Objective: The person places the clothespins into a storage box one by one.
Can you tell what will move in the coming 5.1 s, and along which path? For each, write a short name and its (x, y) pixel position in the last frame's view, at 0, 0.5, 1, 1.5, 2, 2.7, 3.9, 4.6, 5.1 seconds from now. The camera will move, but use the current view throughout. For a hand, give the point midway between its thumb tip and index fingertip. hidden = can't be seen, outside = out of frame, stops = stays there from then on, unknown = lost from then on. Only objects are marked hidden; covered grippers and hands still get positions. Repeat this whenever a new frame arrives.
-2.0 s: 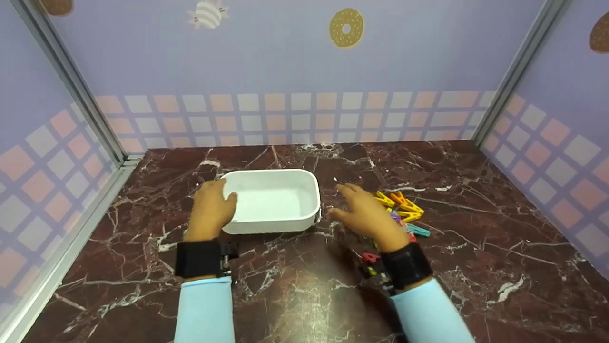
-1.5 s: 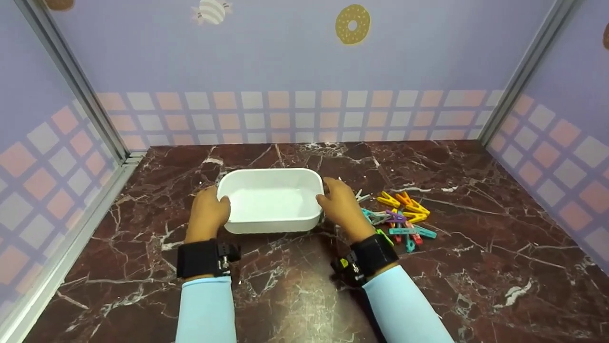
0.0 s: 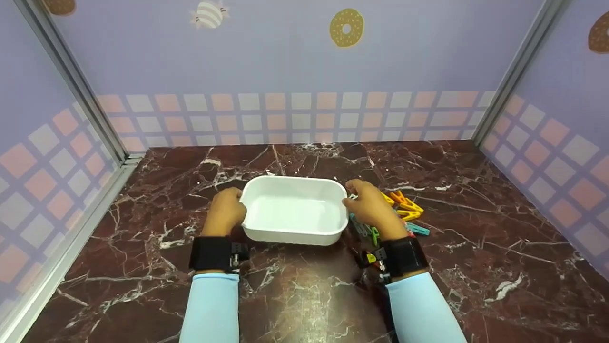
white plastic storage box: (295, 210) (296, 220) (299, 224) (301, 219) (300, 218) (303, 229) stops
left hand: (237, 199) (239, 198) (243, 194) (243, 193) (241, 204) (247, 205) (255, 202) (258, 208) (261, 210)
right hand: (341, 189) (339, 193) (343, 199) (344, 201) (344, 204) (340, 204) (331, 209) (332, 206) (348, 201)

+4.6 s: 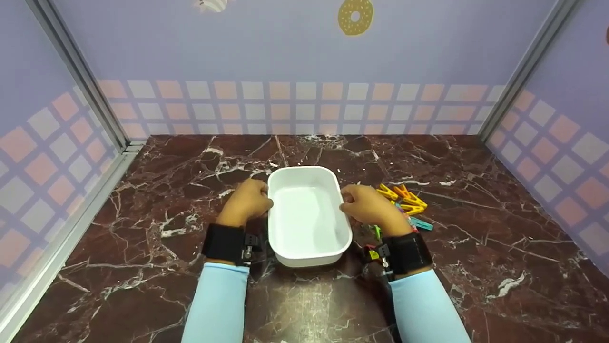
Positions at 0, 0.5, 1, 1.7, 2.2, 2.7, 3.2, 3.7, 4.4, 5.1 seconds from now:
white plastic storage box: (308, 216) (309, 219) (309, 223) (310, 226) (310, 226) (310, 227) (310, 226) (312, 229) (318, 233) (325, 239)
grey clothespin: (363, 221) (363, 221) (363, 221) (364, 220) (364, 219) (364, 218) (364, 211) (362, 202) (352, 201) (338, 210)
left hand: (260, 199) (263, 201) (265, 204) (265, 208) (264, 202) (260, 199) (260, 199) (267, 202) (275, 205) (284, 208)
right hand: (336, 198) (352, 194) (360, 206) (362, 214) (363, 214) (362, 215) (363, 210) (360, 203) (353, 200) (339, 207)

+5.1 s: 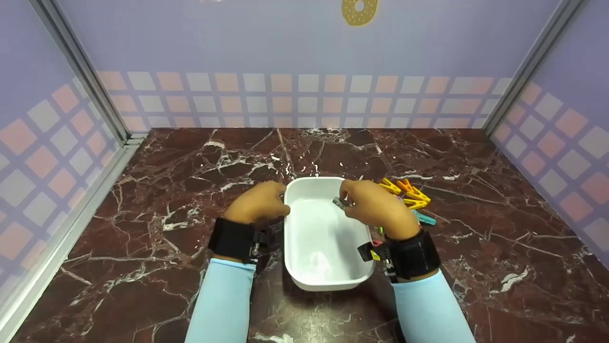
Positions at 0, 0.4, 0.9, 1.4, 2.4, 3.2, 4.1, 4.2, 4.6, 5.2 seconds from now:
grey clothespin: (341, 204) (333, 211) (324, 222) (324, 226) (325, 230) (330, 233) stops
right hand: (342, 202) (332, 209) (325, 220) (324, 222) (324, 219) (331, 197) (363, 196) (360, 198) (357, 201) (352, 205)

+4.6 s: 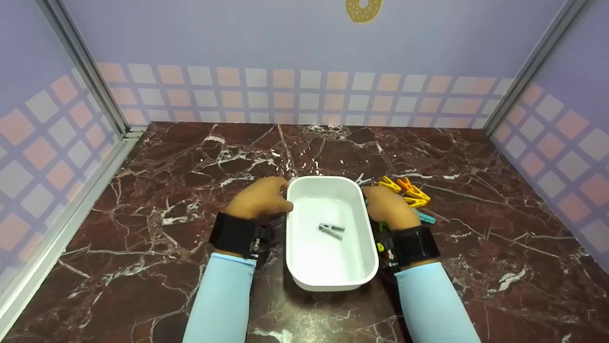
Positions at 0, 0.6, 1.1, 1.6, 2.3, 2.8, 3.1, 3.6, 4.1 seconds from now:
teal clothespin: hidden hidden (367, 199) (367, 194) (335, 202) (325, 219) (326, 216) (329, 219) (330, 221)
right hand: (358, 199) (352, 202) (363, 201) (368, 194) (335, 201) (325, 218) (328, 212) stops

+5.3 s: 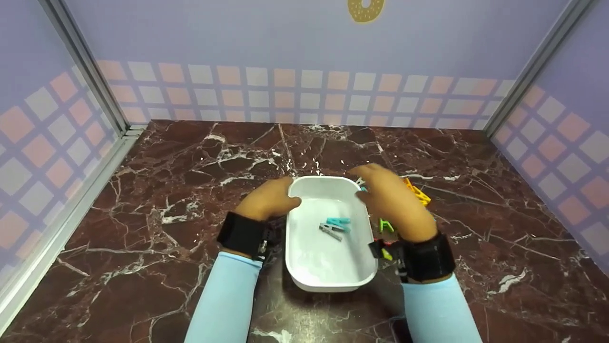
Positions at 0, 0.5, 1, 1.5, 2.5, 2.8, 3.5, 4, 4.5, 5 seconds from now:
grey clothespin: hidden hidden (372, 193) (371, 182) (330, 203) (328, 213) (329, 215) (331, 217) (336, 217) (336, 217)
right hand: (349, 180) (367, 185) (370, 194) (371, 183) (330, 201) (326, 210) (329, 209) (331, 209) (326, 207) (337, 188)

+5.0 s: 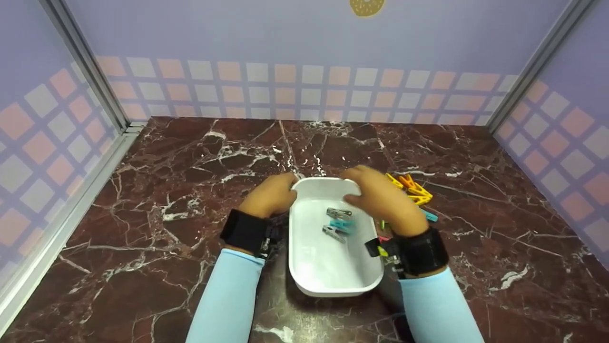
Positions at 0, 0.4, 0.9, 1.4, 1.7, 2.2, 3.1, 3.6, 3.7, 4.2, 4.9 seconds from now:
purple clothespin: hidden hidden hidden hidden hidden hidden (376, 177) (359, 175) (353, 177) (335, 190) (320, 219)
right hand: (338, 185) (375, 180) (389, 184) (385, 195) (385, 190) (385, 190) (373, 177) (357, 175) (352, 177) (332, 189) (317, 216)

